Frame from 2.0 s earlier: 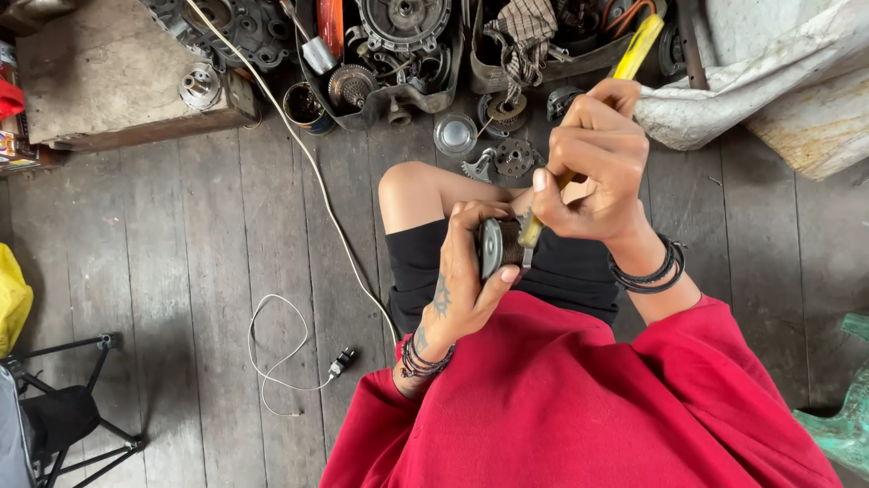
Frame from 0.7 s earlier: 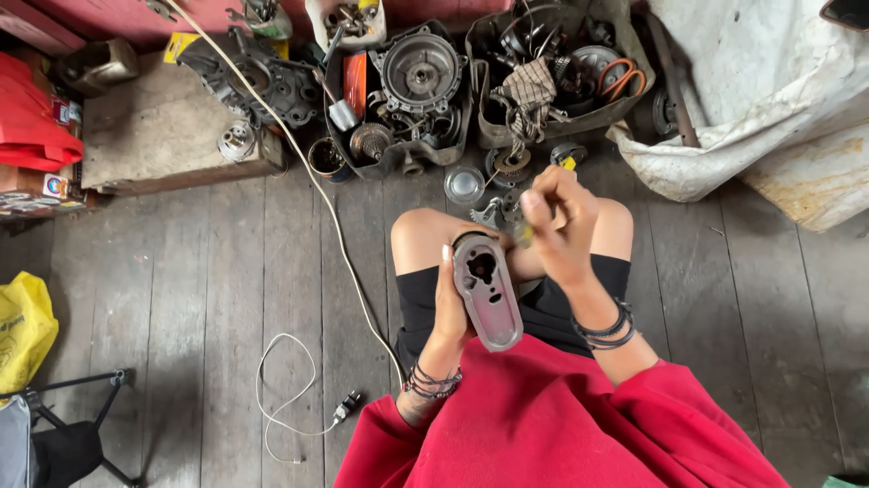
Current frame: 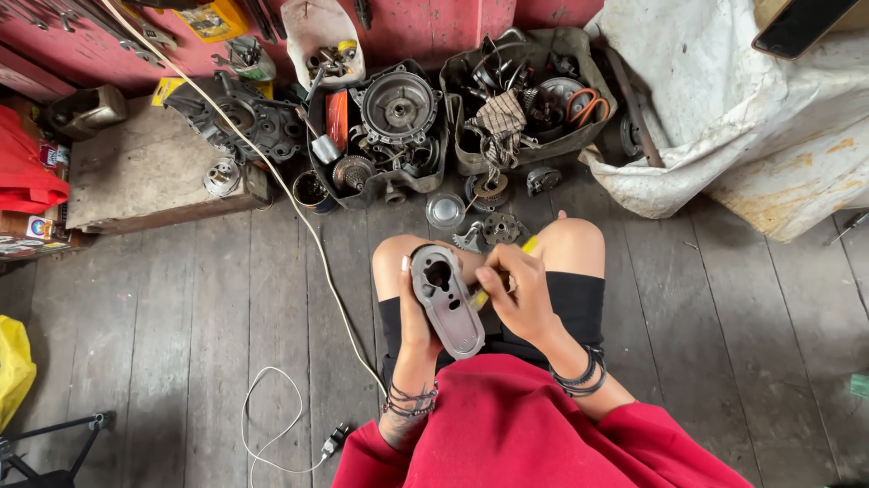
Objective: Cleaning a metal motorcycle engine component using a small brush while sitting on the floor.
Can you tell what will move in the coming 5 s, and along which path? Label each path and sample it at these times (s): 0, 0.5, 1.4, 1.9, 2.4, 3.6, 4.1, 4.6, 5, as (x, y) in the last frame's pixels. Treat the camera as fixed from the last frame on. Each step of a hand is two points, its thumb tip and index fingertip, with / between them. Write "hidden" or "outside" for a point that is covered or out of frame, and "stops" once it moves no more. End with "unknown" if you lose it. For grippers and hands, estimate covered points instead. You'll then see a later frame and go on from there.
oval metal air filter: (447, 301) (448, 291) (445, 290) (450, 292) (444, 288) (448, 290) (435, 284) (404, 286) (420, 288)
yellow toothbrush: (505, 272) (492, 304) (500, 314) (518, 299) (500, 304) (506, 313) (498, 309) (498, 322) (504, 326)
left hand: (406, 251)/(443, 246) (434, 274)/(454, 243) (447, 300)/(438, 241) (464, 310)/(448, 254) (454, 302)/(437, 248) (430, 278)/(448, 235) (413, 269)/(420, 229) (367, 275)/(382, 230) (393, 276)/(396, 231)
right hand: (479, 266)/(489, 286) (476, 303)/(466, 291) (497, 312)/(491, 287) (510, 295)/(512, 267) (493, 302)/(491, 277) (490, 304)/(478, 291) (483, 303)/(471, 292) (470, 319)/(456, 306) (478, 315)/(464, 310)

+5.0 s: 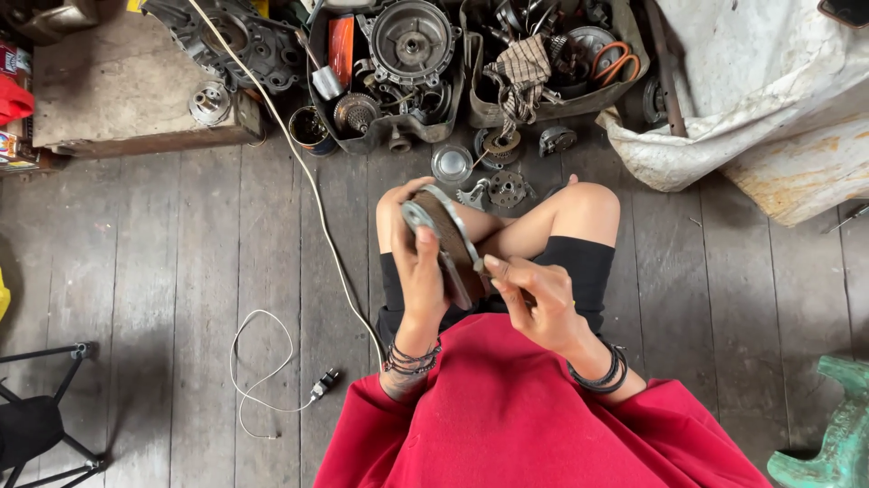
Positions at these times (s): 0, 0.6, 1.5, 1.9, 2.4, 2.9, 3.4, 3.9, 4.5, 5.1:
oval metal air filter: (445, 244) (442, 242) (471, 249) (486, 259) (498, 261) (486, 257) (488, 256) (492, 272) (496, 287) (501, 284)
yellow toothbrush: (524, 290) (524, 290) (533, 283) (545, 287) (566, 280) (558, 260) (564, 237) (575, 192) (585, 201) (600, 206)
left hand: (420, 229)/(420, 179) (401, 220)/(420, 176) (460, 242)/(466, 190) (481, 256)/(484, 200) (531, 287)/(503, 215) (510, 280)/(479, 214) (492, 285)/(495, 206) (483, 300)/(496, 218) (489, 322)/(499, 252) (486, 309)/(502, 248)
right hand: (497, 277)/(483, 270) (493, 282)/(482, 277) (517, 275)/(510, 264) (528, 284)/(530, 266) (550, 276)/(551, 258) (544, 254)/(545, 234) (554, 227)/(536, 226) (544, 213)/(531, 225) (552, 255)/(535, 261) (544, 268)/(537, 274)

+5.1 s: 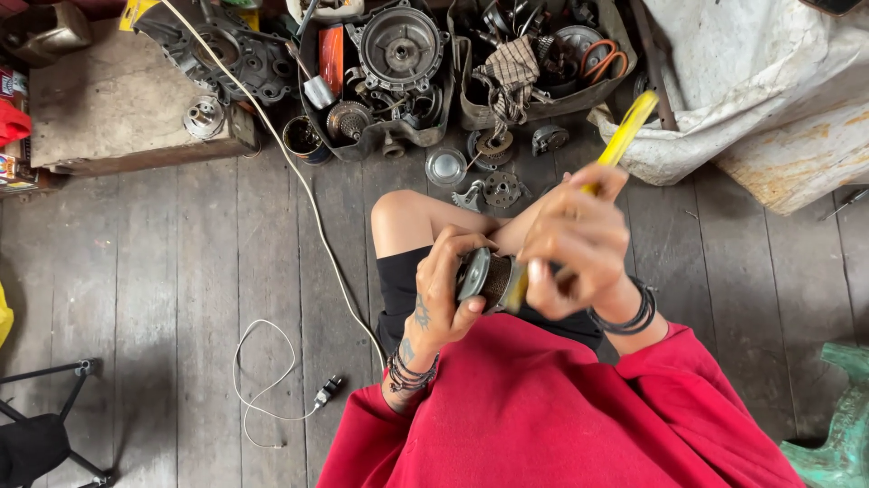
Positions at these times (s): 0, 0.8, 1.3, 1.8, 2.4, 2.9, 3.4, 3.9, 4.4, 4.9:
oval metal air filter: (490, 281) (485, 274) (489, 279) (491, 289) (439, 263) (472, 263) (473, 259) (458, 257) (437, 257) (451, 262)
yellow toothbrush: (582, 199) (566, 225) (593, 196) (602, 209) (544, 232) (526, 254) (519, 268) (514, 283) (503, 304) (514, 293)
left hand: (476, 306)/(490, 245) (475, 299)/(492, 240) (473, 301)/(497, 246) (458, 314)/(501, 256) (389, 224)/(450, 211) (443, 206)/(466, 198) (433, 229)/(475, 208) (429, 238)/(460, 210) (395, 256)/(425, 215) (428, 260)/(451, 226)
right hand: (530, 262)/(525, 269) (515, 288)/(515, 292) (544, 244)/(537, 252) (557, 253)/(544, 259) (543, 218)/(528, 189) (512, 242)/(510, 225) (493, 256)/(505, 249) (487, 277)/(495, 273) (474, 299)/(480, 299) (485, 286)/(489, 281)

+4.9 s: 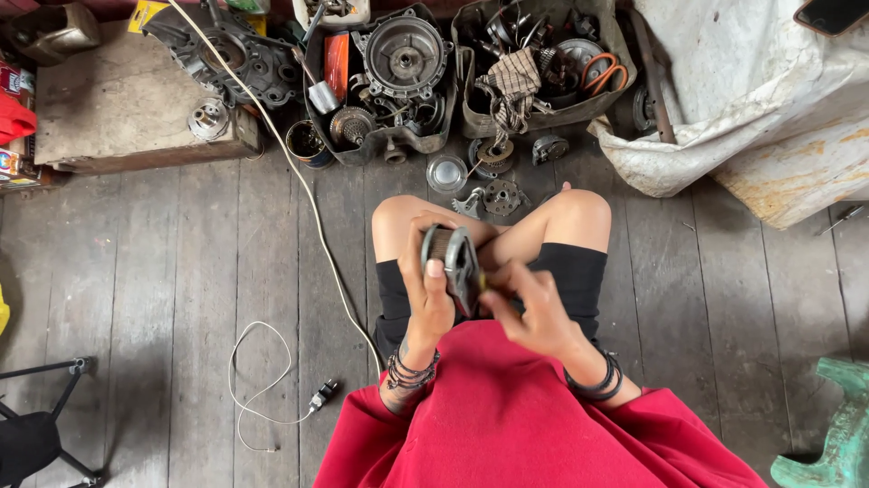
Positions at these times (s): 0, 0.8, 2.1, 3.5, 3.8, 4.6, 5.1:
oval metal air filter: (452, 267) (473, 264) (477, 265) (489, 262) (481, 252) (461, 254) (442, 253)
yellow toothbrush: (513, 300) (522, 286) (513, 298) (532, 304) (522, 297) (514, 297) (501, 304)
left hand: (430, 264)/(453, 232) (459, 255)/(479, 232) (471, 246)/(488, 224) (470, 238)/(490, 215) (460, 236)/(478, 213) (423, 241)/(449, 217) (399, 240)/(427, 213)
right hand: (484, 292)/(489, 287) (496, 277)/(502, 282) (497, 275)/(502, 278) (502, 290)/(506, 294) (499, 285)/(503, 291) (492, 286)/(497, 290) (479, 297)/(484, 297)

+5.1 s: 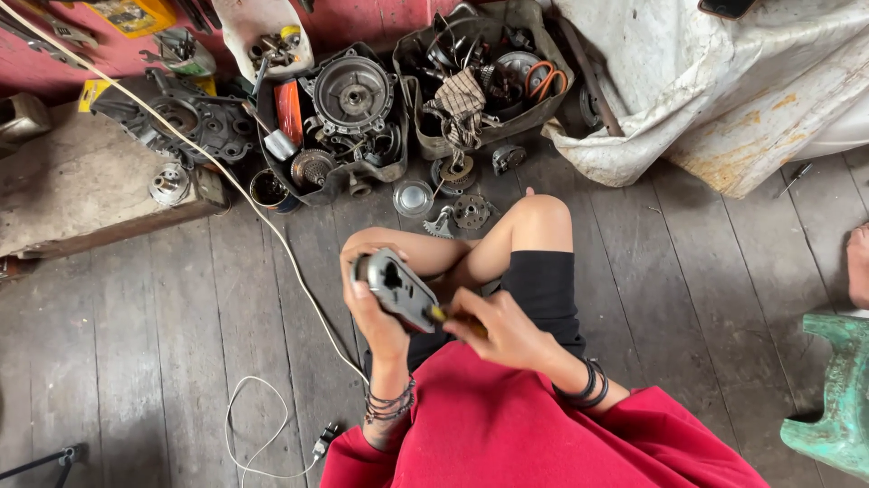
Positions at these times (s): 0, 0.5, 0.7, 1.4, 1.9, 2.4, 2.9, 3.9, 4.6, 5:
oval metal air filter: (398, 289) (430, 282) (427, 292) (419, 286) (428, 298) (428, 287) (439, 292) (414, 274) (393, 260) (443, 281)
yellow toothbrush: (470, 325) (481, 287) (478, 320) (475, 316) (486, 246) (508, 208) (506, 183) (482, 282) (490, 303) (500, 305)
left hand: (351, 285)/(379, 251) (408, 250)/(418, 223) (410, 274)/(429, 249) (383, 271)/(423, 244) (402, 271)/(428, 251) (407, 295)/(429, 255) (430, 301)/(444, 259) (371, 257)/(391, 226) (360, 271)/(329, 227) (444, 306)/(436, 237)
right hand: (447, 322)/(452, 321) (465, 261)/(465, 261) (452, 297)/(459, 299) (443, 311)/(450, 307) (446, 273)/(454, 257) (480, 227)/(483, 228) (464, 239)/(482, 230) (443, 280)/(447, 267) (484, 291)/(472, 287) (482, 296)/(481, 294)

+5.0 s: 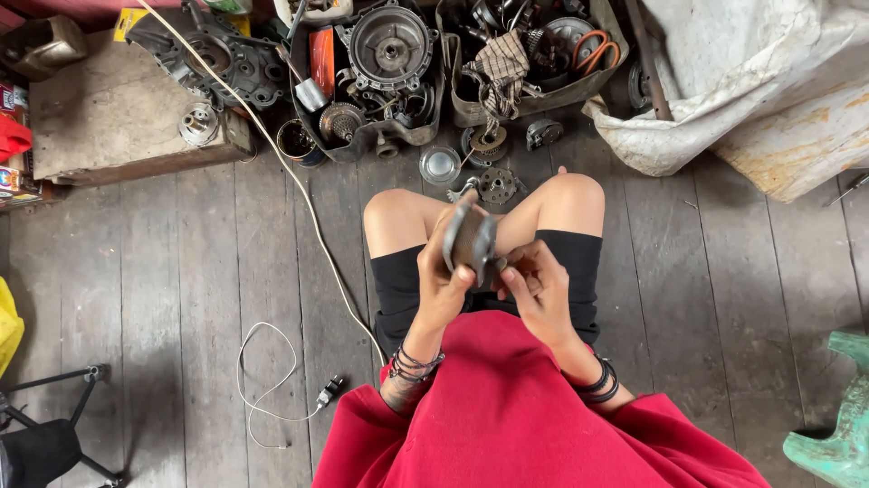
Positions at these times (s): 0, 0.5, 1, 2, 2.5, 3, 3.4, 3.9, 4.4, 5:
oval metal air filter: (470, 245) (466, 255) (469, 256) (458, 228) (468, 229) (460, 228) (429, 219) (463, 236) (467, 240) (476, 241)
yellow toothbrush: (523, 279) (515, 294) (523, 279) (512, 286) (518, 258) (502, 276) (475, 279) (490, 291) (488, 299) (499, 286)
left hand: (469, 270)/(468, 200) (470, 294)/(467, 213) (473, 301)/(471, 216) (446, 249)/(460, 213) (462, 246)/(485, 219) (511, 241)/(487, 215) (466, 226)/(436, 180) (492, 256)/(466, 230) (442, 255)/(434, 225) (459, 246)/(461, 211)
right hand: (506, 267)/(504, 265) (493, 285)/(499, 283) (504, 272)/(507, 271) (490, 274)/(496, 270) (501, 244)/(501, 243) (481, 265)/(485, 268) (495, 293)/(476, 308) (501, 305)/(483, 323) (490, 315)/(474, 323) (505, 295)/(496, 321)

